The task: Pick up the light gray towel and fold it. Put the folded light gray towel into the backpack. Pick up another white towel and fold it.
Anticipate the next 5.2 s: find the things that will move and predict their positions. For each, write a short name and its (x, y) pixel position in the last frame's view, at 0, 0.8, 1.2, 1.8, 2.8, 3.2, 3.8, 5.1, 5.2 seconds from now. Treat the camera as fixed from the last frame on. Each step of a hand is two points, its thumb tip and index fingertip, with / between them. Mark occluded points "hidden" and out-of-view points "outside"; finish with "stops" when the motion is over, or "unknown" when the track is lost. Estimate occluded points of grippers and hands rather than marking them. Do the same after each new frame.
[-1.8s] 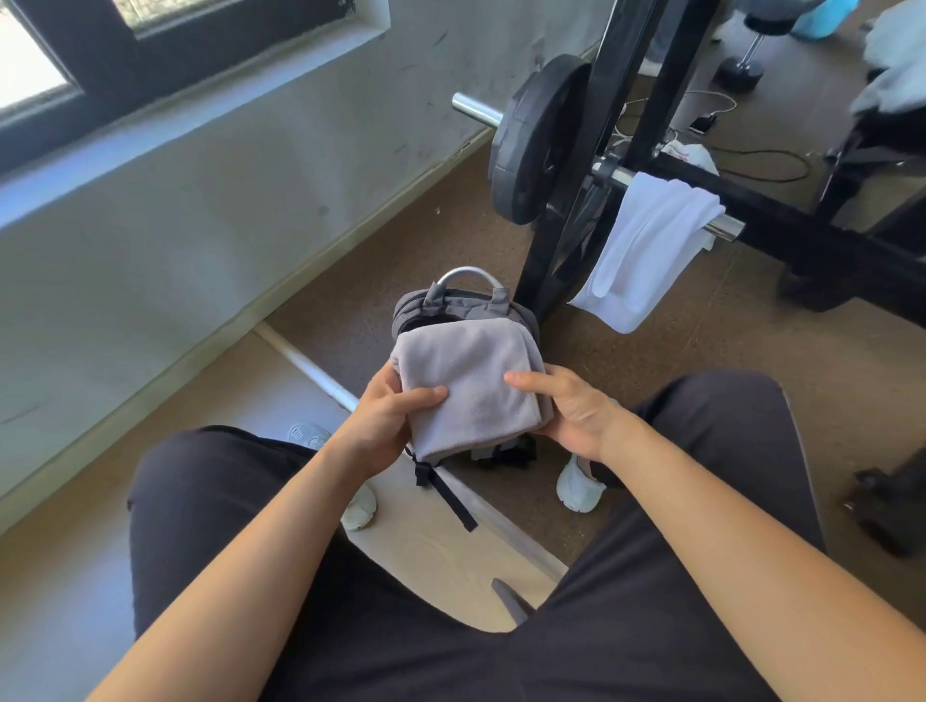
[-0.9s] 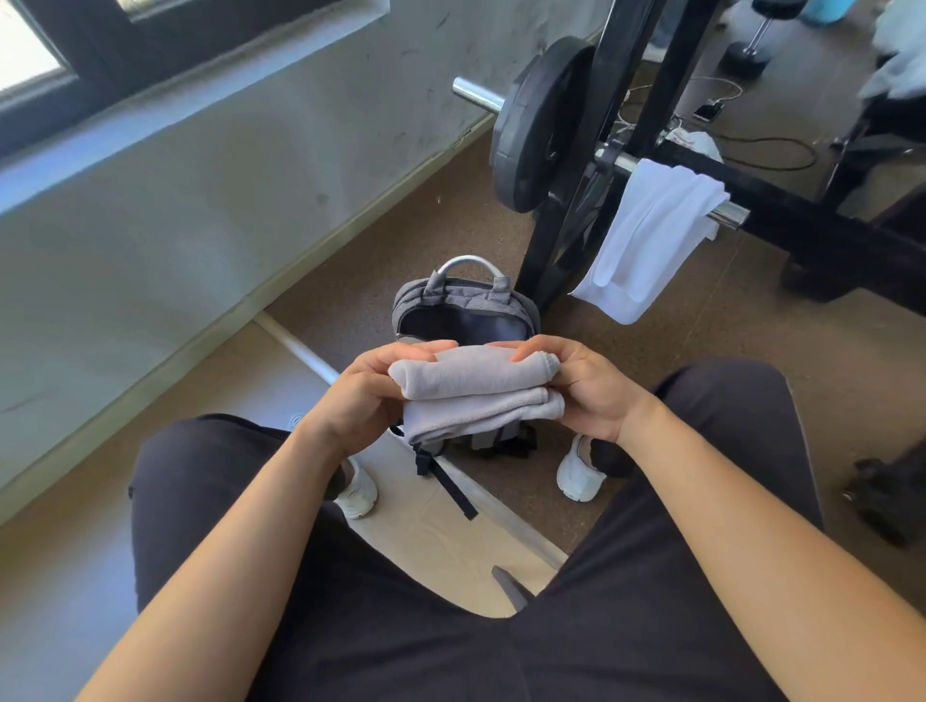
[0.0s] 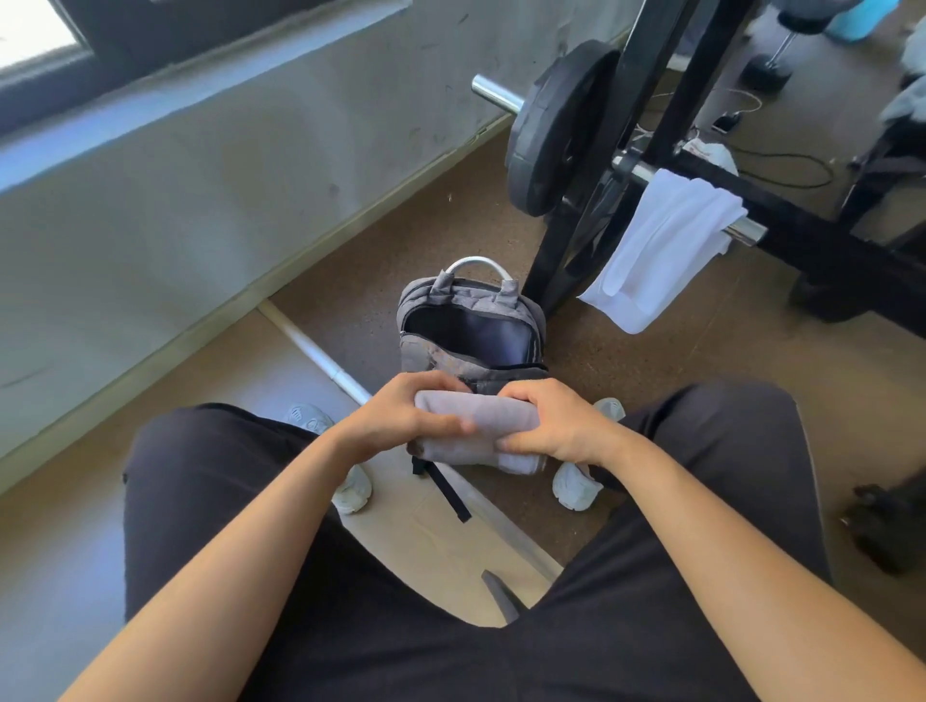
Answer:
light gray towel: (479, 426) (479, 408) (505, 327) (485, 297) (468, 376) (468, 374) (470, 370) hidden hidden
white towel: (664, 246) (664, 246) (664, 246) (664, 246) (664, 246) (664, 246) (664, 246) (671, 231) (673, 227)
left hand: (474, 423)/(467, 402) (475, 427)/(471, 376) (442, 324)/(441, 321) (450, 361)/(462, 313) (448, 390)/(484, 314) (453, 379)/(462, 301) (455, 377)/(461, 302) (609, 254)/(616, 253) (638, 235)/(641, 223)
right hand: (496, 443)/(494, 420) (478, 432)/(474, 390) (503, 345)/(509, 318) (482, 313)/(495, 292) (487, 389)/(480, 365) (499, 388)/(486, 354) (492, 383)/(482, 365) (650, 217)/(652, 228) (657, 217)/(648, 226)

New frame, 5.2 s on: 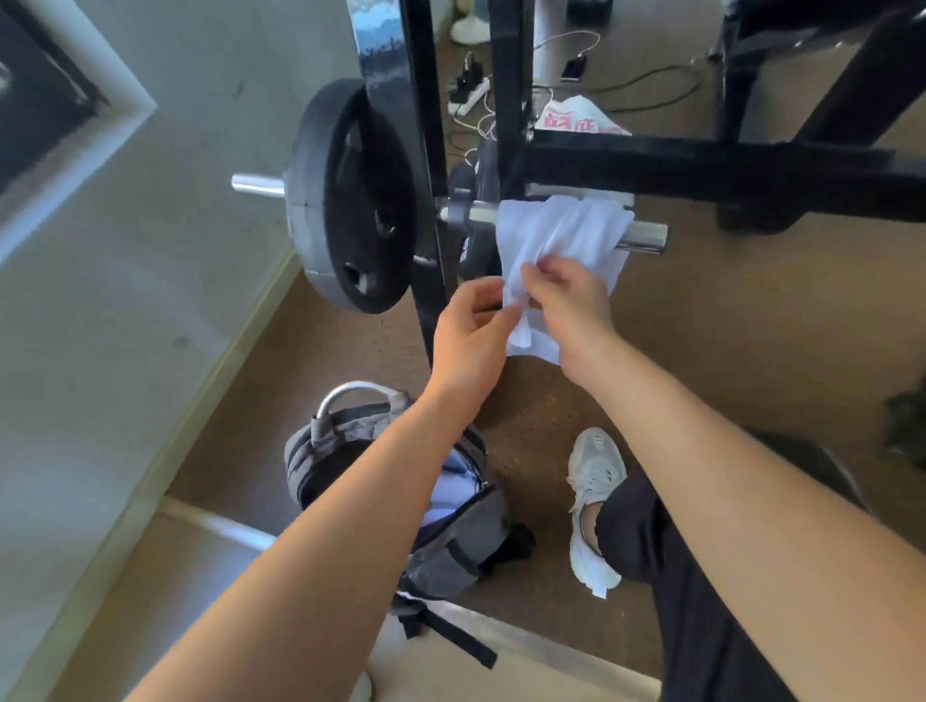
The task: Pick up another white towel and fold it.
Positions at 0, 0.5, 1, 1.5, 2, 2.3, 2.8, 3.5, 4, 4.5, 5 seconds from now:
white towel: (557, 249) (524, 254) (480, 351) (422, 666) outside outside (357, 690) (407, 586) (417, 587) (399, 629) (375, 643)
left hand: (512, 305)/(508, 286) (480, 322)/(508, 294) (363, 485)/(428, 444) outside outside outside outside outside (241, 686)/(272, 685) outside/(333, 660) outside/(328, 668)
right hand: (526, 266)/(523, 275) (517, 291)/(509, 294) (494, 406)/(488, 408) outside/(500, 653) outside outside (409, 676)/(408, 683) (518, 512)/(538, 530) (461, 549)/(476, 547) outside/(356, 659) outside

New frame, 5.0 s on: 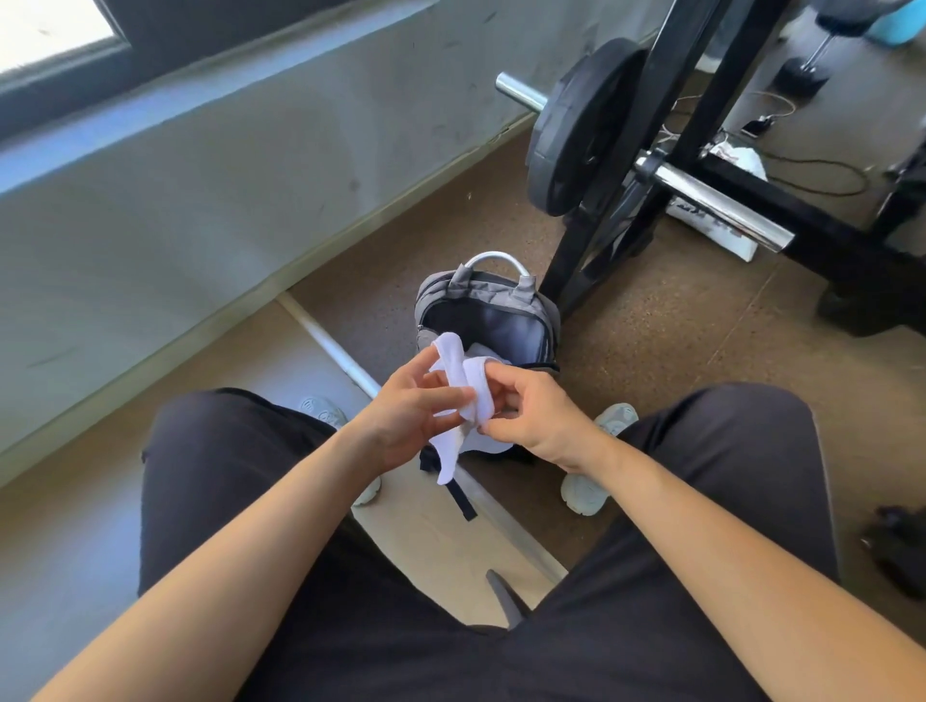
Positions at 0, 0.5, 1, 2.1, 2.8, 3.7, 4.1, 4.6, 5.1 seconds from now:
white towel: (462, 401) (468, 423) (491, 446) (539, 410) (547, 406) (557, 393) (581, 395) (592, 406) (594, 398)
left hand: (473, 399)/(478, 358) (462, 390)/(465, 382) (489, 411)/(492, 382) (478, 406)/(475, 377) (478, 439)/(489, 410) (452, 408)/(446, 408) (464, 430)/(462, 438) (504, 413)/(510, 415) (482, 409)/(474, 414)
right hand: (475, 419)/(461, 377) (475, 399)/(470, 388) (507, 388)/(488, 361) (627, 294)/(621, 307) (648, 304)/(637, 312) (658, 306)/(647, 317) (618, 311)/(610, 317) (636, 339)/(627, 343) (664, 311)/(657, 315)

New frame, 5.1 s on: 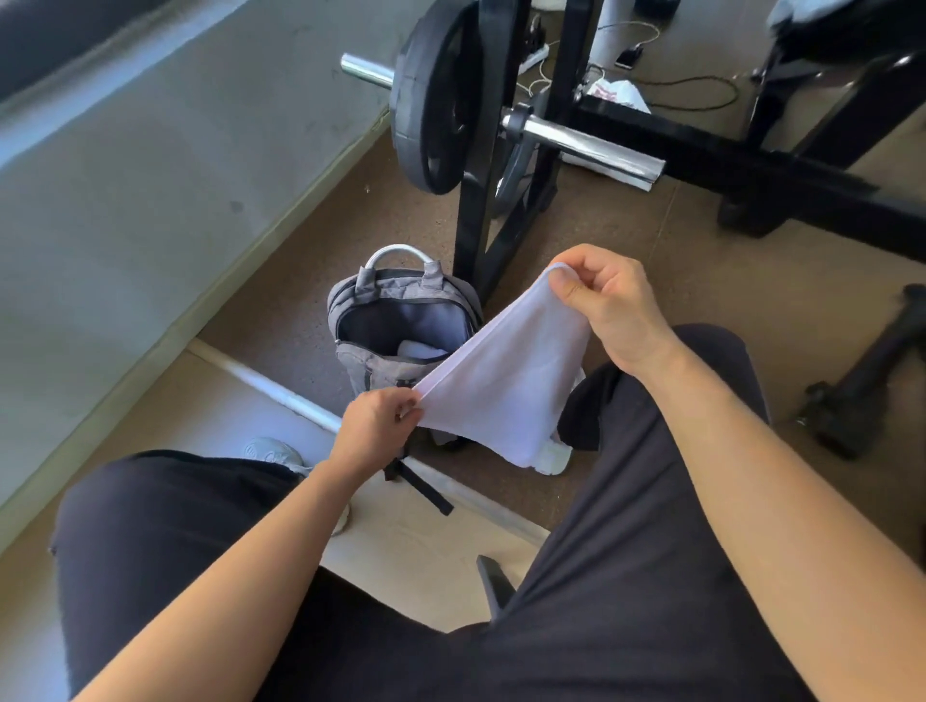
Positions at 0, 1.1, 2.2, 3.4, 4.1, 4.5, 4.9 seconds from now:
white towel: (514, 373) (401, 374) (394, 402) (429, 397) (459, 367) (460, 355) (462, 347)
left hand: (415, 412)/(407, 420) (273, 355)/(275, 363) (395, 383)/(398, 381) (383, 430)/(384, 437) (442, 448)/(418, 378) (417, 425)/(399, 417) (372, 407)/(366, 402)
right hand: (551, 272)/(543, 279) (516, 296)/(512, 308) (395, 393)/(384, 344) (454, 338)/(447, 337) (497, 296)/(477, 294) (522, 279)/(502, 274) (540, 276)/(528, 270)

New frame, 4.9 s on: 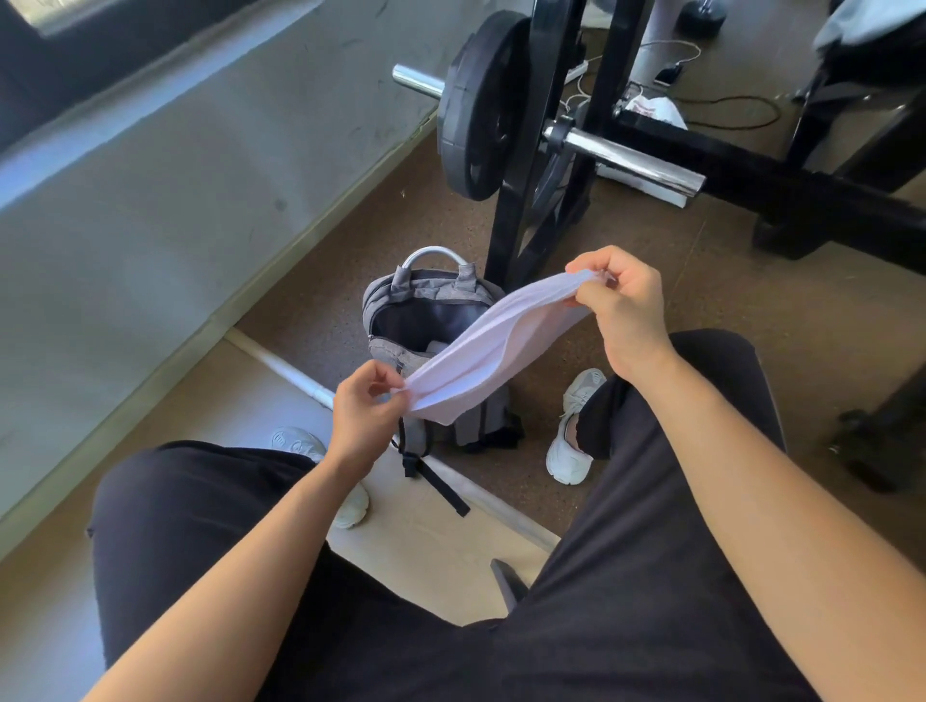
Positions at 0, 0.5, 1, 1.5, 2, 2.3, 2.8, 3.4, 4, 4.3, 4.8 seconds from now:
white towel: (496, 346) (483, 344) (471, 363) (466, 370) (451, 372) (438, 393) (439, 389) (437, 332) (404, 344) (423, 365) (425, 353)
left hand: (405, 400)/(399, 394) (387, 395)/(391, 371) (365, 379)/(381, 384) (377, 360)/(400, 377) (341, 342)/(360, 373) (378, 348)/(395, 370) (410, 364)/(433, 368) (376, 330)/(402, 360) (380, 334)/(391, 329) (401, 348)/(408, 337) (377, 368)/(394, 331)
right hand: (577, 281)/(566, 275) (579, 286)/(570, 278) (571, 280)/(572, 279) (561, 289)/(556, 294) (544, 303)/(549, 306) (483, 330)/(485, 333) (424, 353)/(436, 347) (463, 333)/(449, 306) (445, 337)/(436, 330) (443, 364)/(428, 358) (460, 353)/(435, 330)

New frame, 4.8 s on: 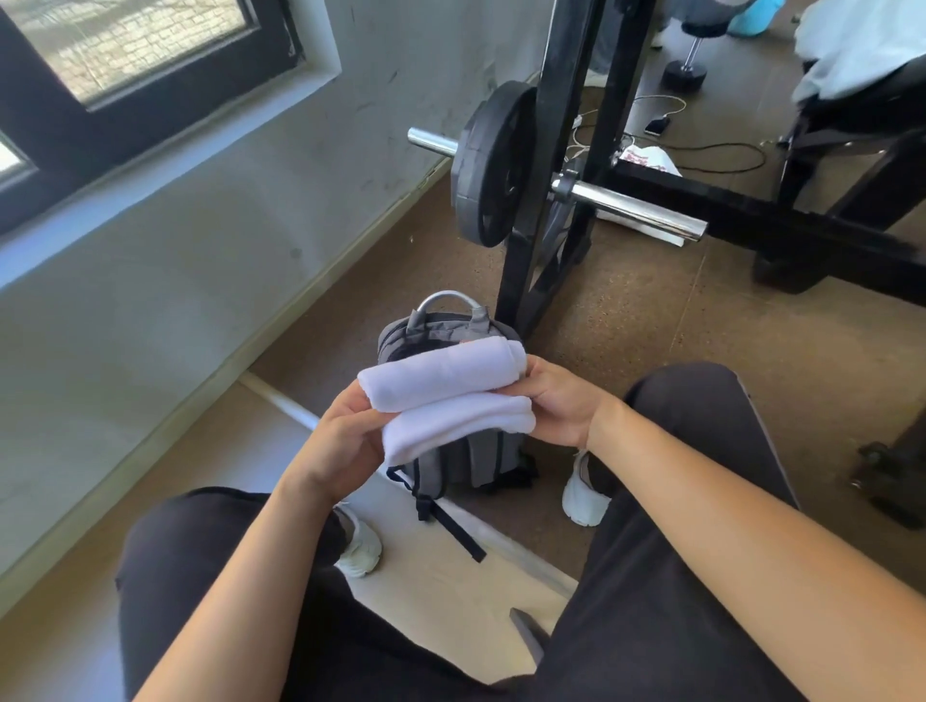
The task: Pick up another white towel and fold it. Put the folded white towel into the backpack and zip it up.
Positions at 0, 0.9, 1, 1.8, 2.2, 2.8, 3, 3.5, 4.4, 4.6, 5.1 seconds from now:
white towel: (449, 397) (473, 448) (476, 459) (473, 316) (461, 337) (460, 411) (458, 431) (444, 430) (457, 442) (451, 441) (449, 449)
gray backpack: (456, 412) (456, 412) (456, 412) (426, 348) (409, 333) stops
left hand: (402, 413)/(417, 375) (458, 455)/(412, 430) (467, 463)/(430, 435) (423, 379)/(425, 360) (438, 422)/(427, 346) (448, 426)/(445, 345) (448, 425)/(437, 343) (441, 433)/(426, 358) (441, 431)/(424, 354) (439, 435)/(420, 359) (439, 439)/(422, 362)
right hand: (483, 396)/(457, 373) (466, 457)/(459, 419) (466, 484)/(460, 449) (473, 333)/(479, 306) (462, 352)/(472, 335) (469, 425)/(470, 402) (487, 433)/(473, 422) (456, 448)/(432, 427) (461, 442)/(455, 410) (474, 454)/(442, 417) (454, 453)/(442, 427)

